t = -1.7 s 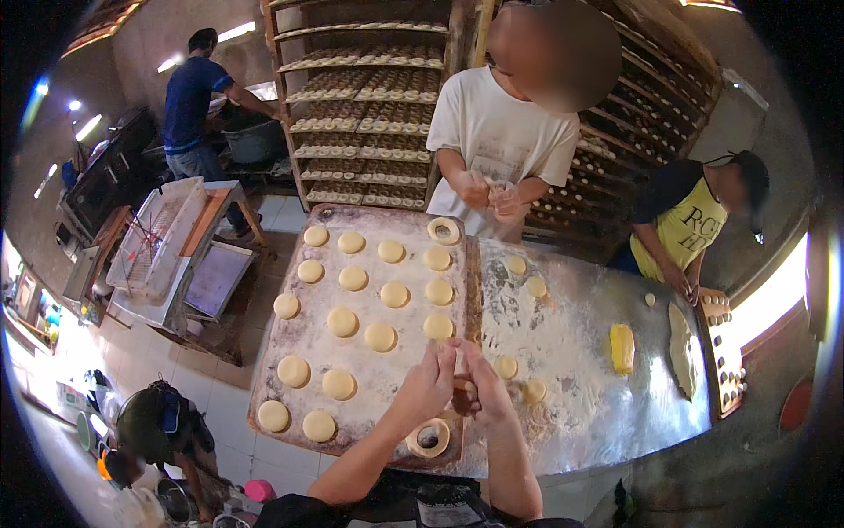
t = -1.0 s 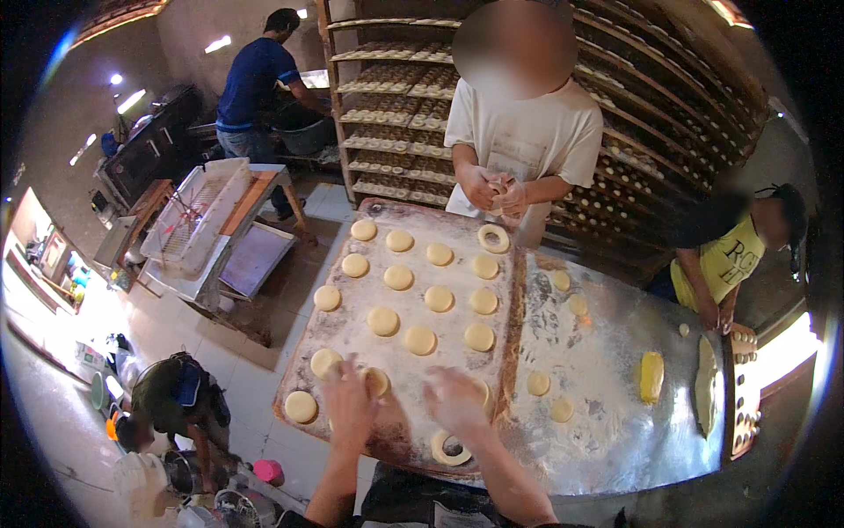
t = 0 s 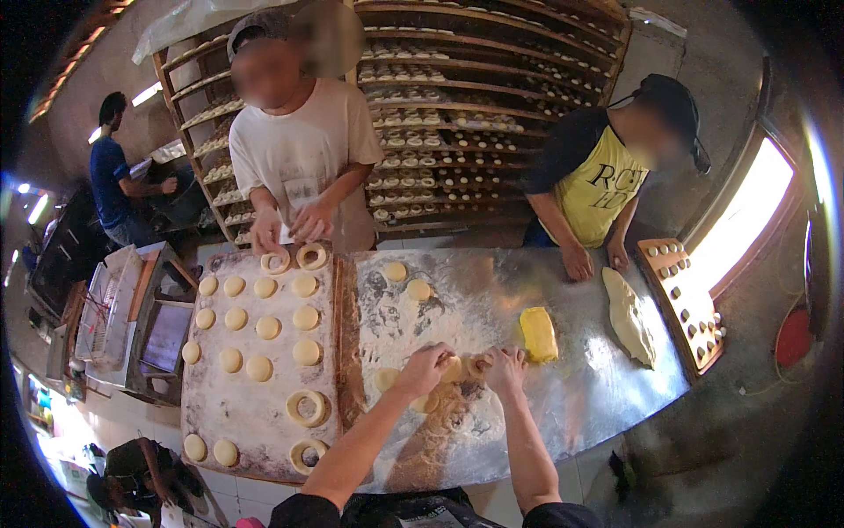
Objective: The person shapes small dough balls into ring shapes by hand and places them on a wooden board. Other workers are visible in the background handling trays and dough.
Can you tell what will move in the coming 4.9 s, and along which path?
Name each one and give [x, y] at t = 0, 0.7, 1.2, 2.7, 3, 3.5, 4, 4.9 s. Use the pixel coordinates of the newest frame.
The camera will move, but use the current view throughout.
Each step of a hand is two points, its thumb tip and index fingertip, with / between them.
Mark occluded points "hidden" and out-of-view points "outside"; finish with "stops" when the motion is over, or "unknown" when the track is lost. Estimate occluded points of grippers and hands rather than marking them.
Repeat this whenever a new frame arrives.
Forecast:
dough piece: [479, 367] [467, 386] [426, 396] [283, 453] [261, 461] stops
left hand: [444, 367]/[443, 354] [470, 394]/[460, 382] [417, 401]/[419, 389] [259, 437]/[264, 433] [248, 432]/[222, 418] [266, 456]/[236, 426] [270, 455]/[237, 426] [428, 423]/[419, 408]
right hand: [483, 368]/[488, 355] [467, 377]/[475, 343] [439, 386]/[431, 375] [280, 417]/[285, 405] [265, 427]/[274, 387] [277, 446]/[263, 407] [342, 426]/[348, 398] [431, 397]/[446, 361]

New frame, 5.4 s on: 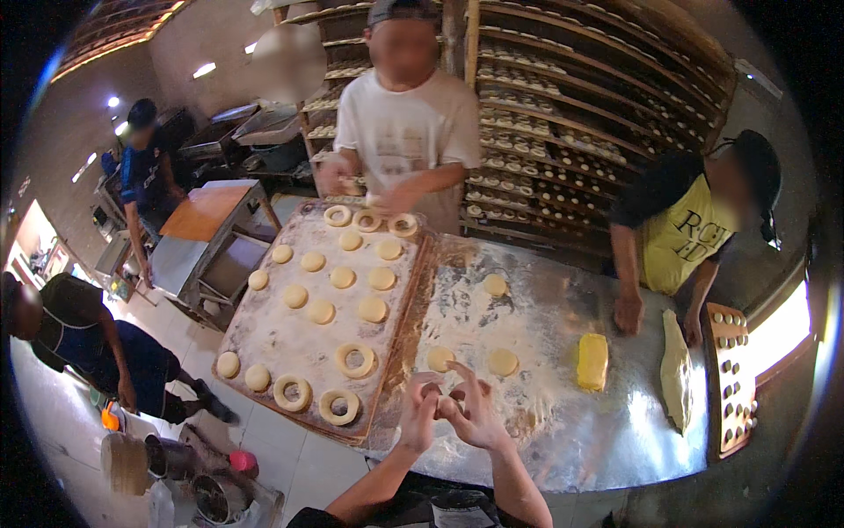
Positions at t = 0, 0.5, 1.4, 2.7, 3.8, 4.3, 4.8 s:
dough piece: [444, 400] [411, 403] [326, 352] [310, 350] stops
dough piece: [257, 378] [257, 378] [257, 378] [249, 389] [513, 406] [486, 388] [421, 403]
dough piece: [228, 364] [228, 364] [228, 364] [237, 373] [476, 384] stops
left hand: [436, 393]/[439, 381] [404, 381]/[407, 382] [322, 338]/[323, 333] [240, 375]/[233, 369] [507, 412]/[499, 404] [472, 392]/[472, 371] [419, 399]/[416, 390]
right hand: [467, 390]/[457, 371] [425, 385]/[418, 360] [339, 333]/[337, 326] [252, 405]/[250, 384] [511, 413]/[524, 399] [489, 399]/[489, 370] [438, 401]/[427, 374]

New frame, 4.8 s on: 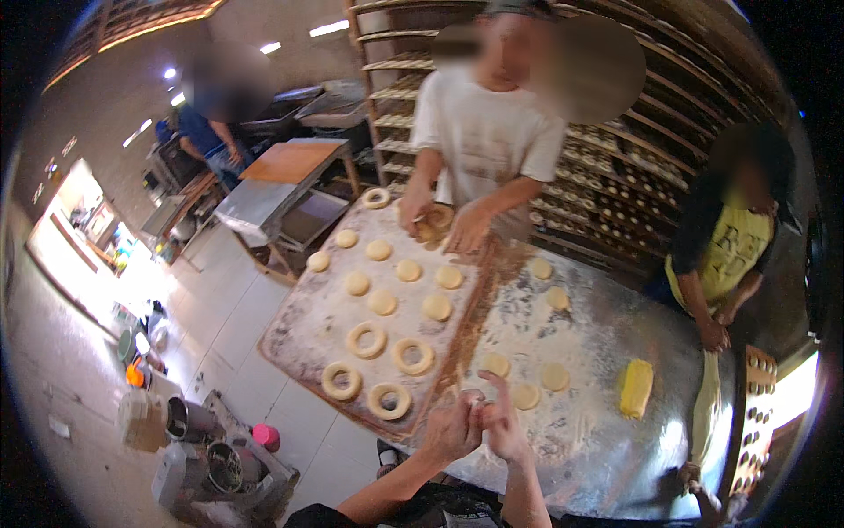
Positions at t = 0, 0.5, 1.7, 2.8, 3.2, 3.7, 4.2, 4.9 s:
dough piece: [477, 409] [355, 390] [304, 362] stops
dough piece: [494, 366] [494, 366] [494, 366] [491, 382] [496, 396] [433, 407] [349, 391] [304, 352]
left hand: [474, 404]/[472, 394] [364, 377]/[370, 372] [310, 353]/[296, 334] [468, 381]/[462, 366] [485, 404]/[489, 387] [421, 395]/[415, 375] [326, 368]/[334, 372] [289, 340]/[293, 341]
right hand: [494, 409]/[485, 380] [376, 381]/[378, 359] [322, 352]/[330, 314] [491, 385]/[506, 373] [495, 379]/[525, 351] [447, 390]/[434, 378] [347, 364]/[349, 347] [293, 335]/[305, 323]

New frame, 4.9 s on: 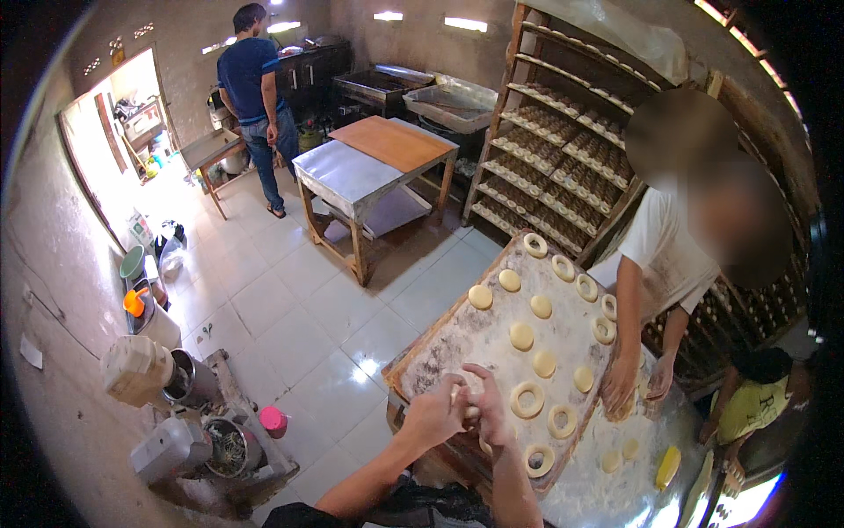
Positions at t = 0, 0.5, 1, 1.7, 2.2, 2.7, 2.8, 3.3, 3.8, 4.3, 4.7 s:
dough piece: [611, 461] [611, 461] [611, 461] [606, 463] [612, 459] [603, 457] [596, 458] [555, 418] [535, 388] [497, 380] [496, 378]
dough piece: [468, 403] [425, 378] stops
left hand: [461, 389]/[454, 387] [417, 363]/[395, 342] [430, 368]/[430, 351] [608, 466]/[604, 457] [610, 455]/[624, 440] [602, 446]/[597, 437] [597, 443]/[592, 432] [545, 398]/[539, 394] [525, 366]/[520, 362] [486, 369]/[482, 337] [481, 378]/[482, 338]
right hand: [468, 385]/[468, 367] [436, 358]/[463, 325] [515, 409]/[529, 388] [605, 469]/[616, 463] [614, 465]/[616, 442] [634, 446]/[613, 426] [620, 441]/[602, 421] [584, 404]/[558, 380] [553, 371]/[533, 358] [507, 373]/[536, 347] [505, 387]/[529, 356]

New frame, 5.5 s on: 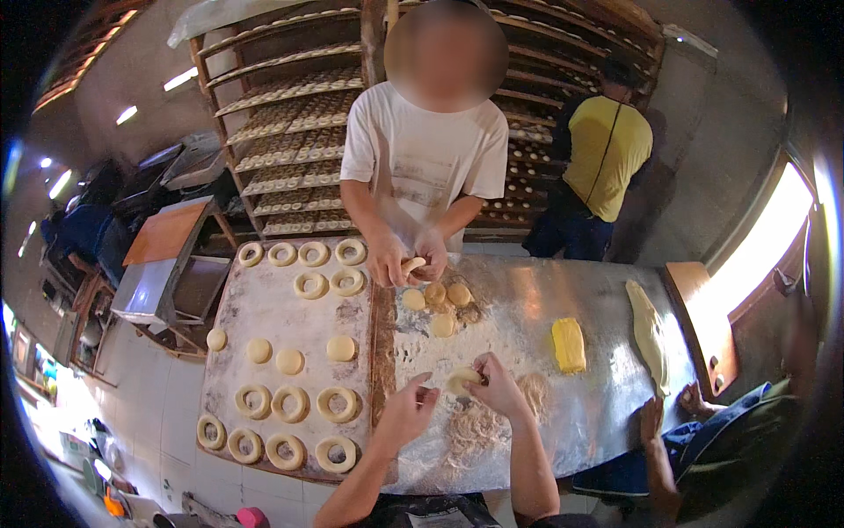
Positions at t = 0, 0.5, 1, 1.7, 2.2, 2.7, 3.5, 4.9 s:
dough piece: [463, 381] [446, 401] [341, 399] [228, 399] [212, 379] [215, 391] stops
dough piece: [340, 348] [340, 348] [340, 348] [340, 348] [340, 348] [340, 348] [325, 369] [425, 388]
left hand: [432, 395]/[426, 378] [442, 410]/[438, 387] [339, 403]/[341, 390] [228, 384]/[231, 382] [210, 369]/[214, 367] [224, 390]/[203, 370] [300, 377]/[293, 359] [422, 394]/[412, 368]
right hand: [467, 386]/[476, 368] [445, 386]/[463, 346] [360, 397]/[363, 371] [246, 373]/[233, 364] [220, 349]/[218, 348] [225, 379]/[234, 346] [331, 373]/[335, 352] [452, 387]/[437, 363]

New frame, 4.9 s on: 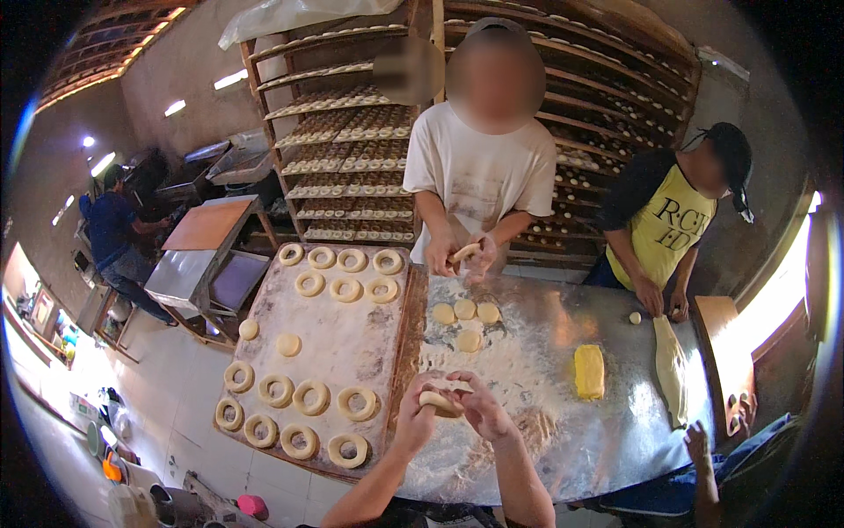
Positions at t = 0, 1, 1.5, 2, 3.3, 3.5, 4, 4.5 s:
dough piece: [442, 396] [340, 366] [359, 354] [375, 359] stops
dough piece: hidden [427, 390] [427, 390] [427, 390] [470, 398] [466, 400] [409, 398] [343, 370]
left hand: [439, 403]/[433, 376] [356, 353]/[362, 356] [367, 340]/[368, 339] [374, 361]/[369, 329] [457, 404]/[456, 371] [454, 401]/[455, 382] [409, 389]/[413, 388] [348, 364]/[352, 361]
right hand: [468, 399]/[458, 374] [410, 372]/[363, 343] [401, 338]/[395, 326] [390, 360]/[419, 334] [488, 408]/[476, 380] [471, 396]/[469, 377] [430, 391]/[415, 367] [359, 364]/[348, 351]

